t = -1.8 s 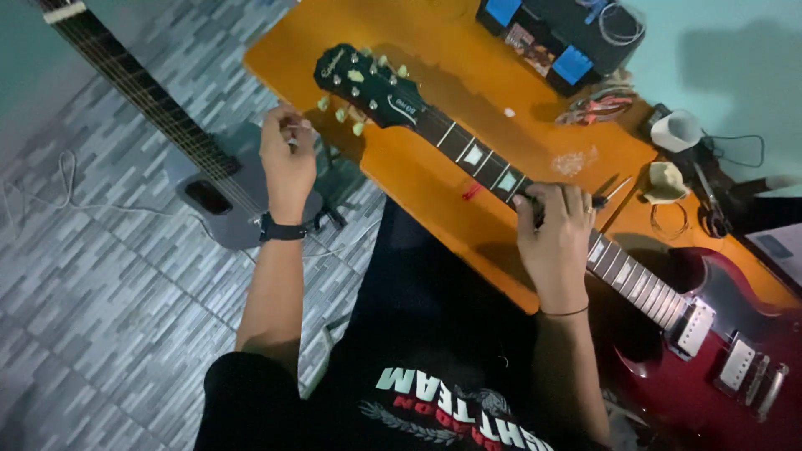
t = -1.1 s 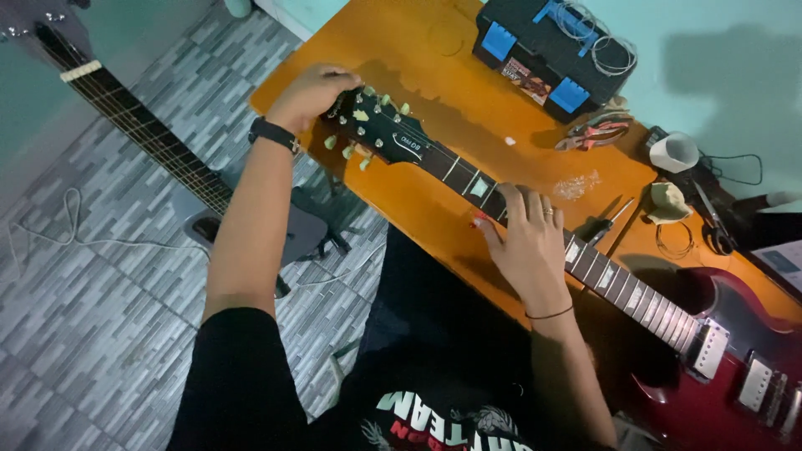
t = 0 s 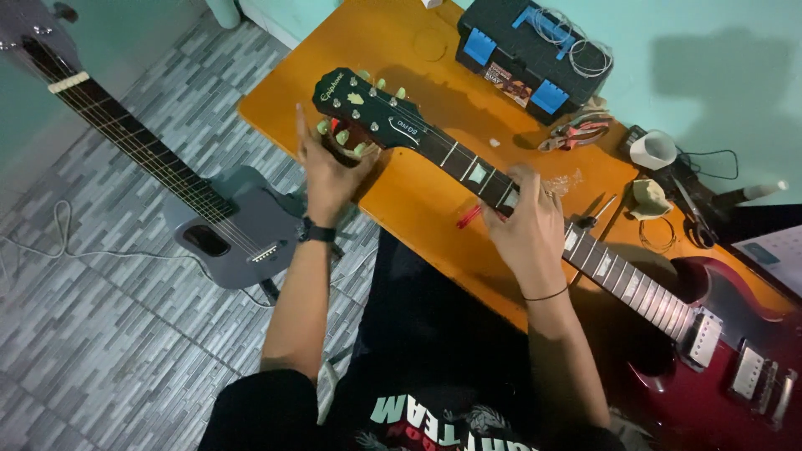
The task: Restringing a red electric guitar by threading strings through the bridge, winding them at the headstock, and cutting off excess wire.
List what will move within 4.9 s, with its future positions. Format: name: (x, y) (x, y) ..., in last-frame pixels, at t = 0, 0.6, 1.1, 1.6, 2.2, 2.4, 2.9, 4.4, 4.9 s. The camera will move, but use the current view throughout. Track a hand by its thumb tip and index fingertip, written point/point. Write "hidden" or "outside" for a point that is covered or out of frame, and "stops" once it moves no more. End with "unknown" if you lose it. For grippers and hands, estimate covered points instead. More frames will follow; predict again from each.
red electric guitar: (670, 317) (659, 314) (659, 314) (582, 255) (541, 225) (530, 223) (525, 222) (519, 217) (516, 218)
red string winder: (469, 217) (469, 217) (469, 217) (493, 148) (410, 53) (390, 54) (366, 63) (366, 86) (350, 77)
left hand: (371, 157)/(292, 104) (371, 159)/(321, 95) (382, 169)/(329, 93) (336, 100)/(347, 73) (327, 80)/(348, 91) (329, 83)/(347, 92) (322, 93)/(343, 80) (310, 104)/(339, 75) (314, 94)/(337, 78)
right hand: (481, 210)/(510, 172) (473, 213)/(493, 182) (515, 181)/(494, 176) (497, 154)/(489, 137) (403, 65)/(407, 52) (382, 68)/(387, 53) (357, 59)/(362, 55) (375, 77)/(372, 79) (346, 64)/(341, 66)

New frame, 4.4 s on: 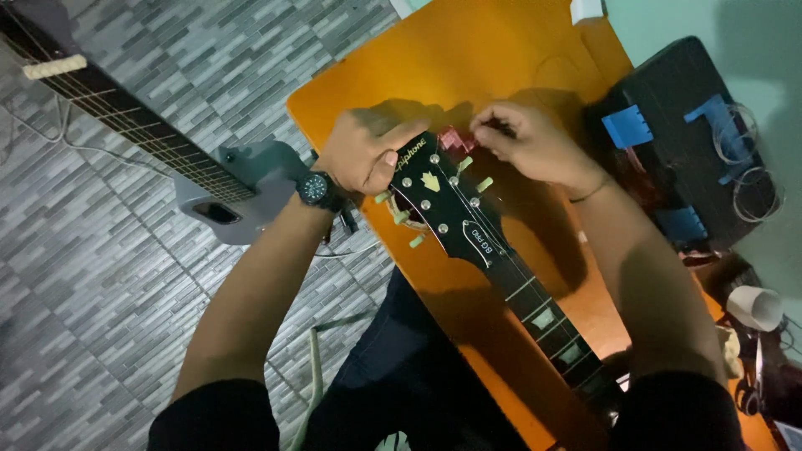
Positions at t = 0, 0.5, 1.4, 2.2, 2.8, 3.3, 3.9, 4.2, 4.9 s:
red string winder: (460, 139) (444, 121) (451, 134) (458, 136) (453, 130) (448, 118) (466, 134) (450, 125) (451, 128)
right hand: (476, 130)/(471, 129) (445, 99)/(437, 99) (458, 120)/(454, 119) (470, 126)/(464, 127) (454, 110)/(450, 115) (454, 93)/(449, 99) (481, 112)/(474, 119) (450, 100)/(445, 105) (447, 98)/(445, 107)

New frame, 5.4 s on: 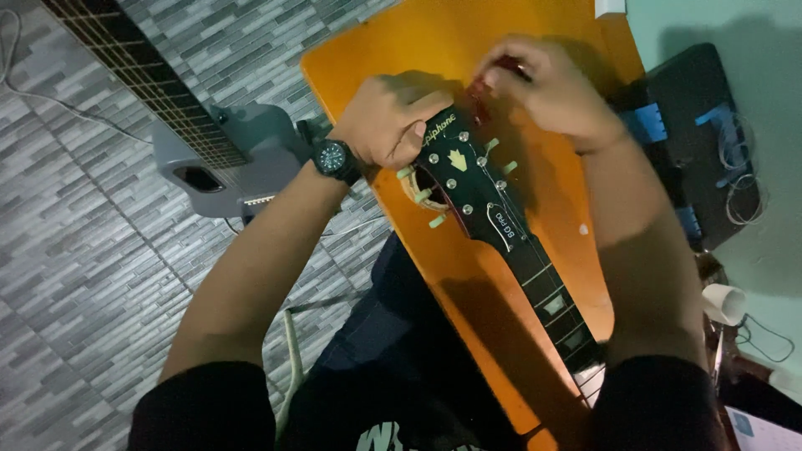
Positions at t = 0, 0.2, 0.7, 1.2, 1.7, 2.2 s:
red string winder: (479, 98) (478, 108) (479, 96) (499, 122) (481, 115) (470, 103)
right hand: (488, 80)/(480, 81) (476, 92)/(468, 98) (484, 79)/(476, 78) (520, 114)/(510, 115) (487, 105)/(485, 116) (475, 87)/(463, 83)

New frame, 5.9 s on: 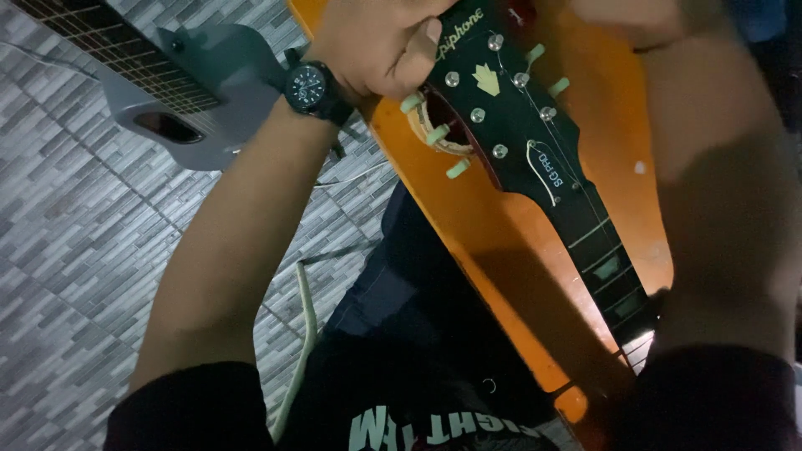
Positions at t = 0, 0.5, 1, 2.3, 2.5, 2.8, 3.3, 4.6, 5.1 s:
red electric guitar: (633, 328) (641, 325) (643, 325) (677, 371) (670, 376) (656, 380) (638, 369) outside outside
red string winder: hidden hidden (514, 4) (575, 20) (569, 21) (632, 105) (767, 287) stops
left hand: (442, 78)/(461, 24) (441, 49)/(469, 3) (448, 52)/(464, 4) (451, 29)/outside (458, 41)/(460, 12) (452, 37)/(456, 7) (458, 27)/(452, 12) outside outside

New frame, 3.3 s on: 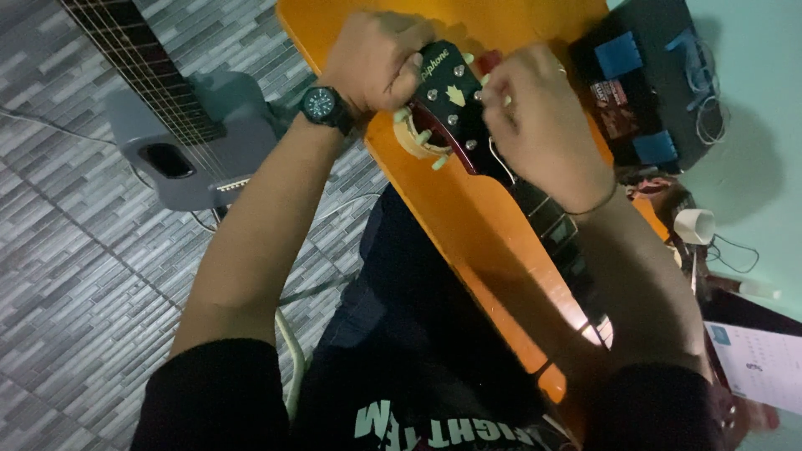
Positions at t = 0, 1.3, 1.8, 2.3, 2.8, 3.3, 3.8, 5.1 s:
red electric guitar: (591, 303) outside stops
thin metal guitar string: hidden hidden outside (701, 447) (703, 447) outside (706, 449) outside
left hand: (424, 68)/(416, 61) (726, 401)/(712, 391) (681, 444)/(699, 439) (693, 423)/(693, 425) (695, 424)/(681, 422) (701, 442)/(694, 432) (702, 446)/(702, 436) (707, 449)/(697, 441)
right hand: (485, 106)/(491, 91) outside outside outside outside outside outside outside

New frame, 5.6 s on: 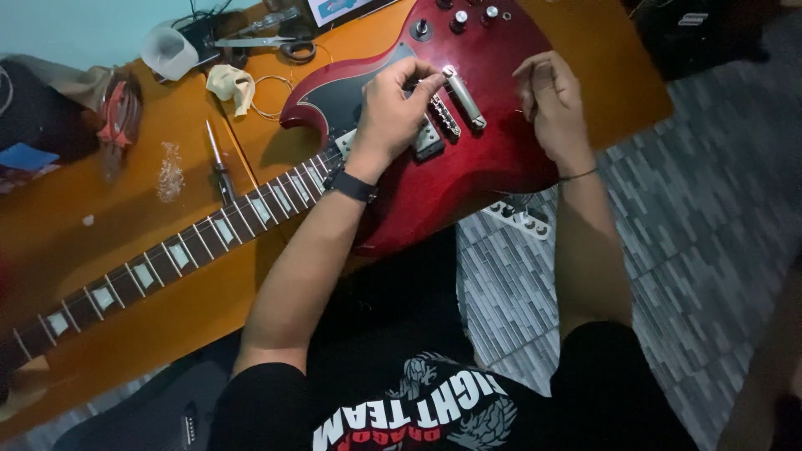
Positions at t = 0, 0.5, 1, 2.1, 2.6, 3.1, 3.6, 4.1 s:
thin metal guitar string: (482, 73) (485, 79) (497, 80) (465, 89) (463, 90) (476, 81) (467, 79) (467, 80)
left hand: (439, 75)/(439, 82) (425, 56)/(429, 56) (423, 65)/(427, 64) (461, 80)/(465, 83) (455, 84)/(459, 86) (457, 92)/(457, 101) (445, 83)/(452, 88) (448, 79)/(449, 86)
right hand: (541, 65)/(517, 77) (531, 92)/(529, 90) (588, 94)/(601, 70) (462, 96)/(460, 91) (454, 101)/(453, 94) (498, 63)/(490, 65) (492, 90)/(476, 59) (496, 83)/(483, 86)

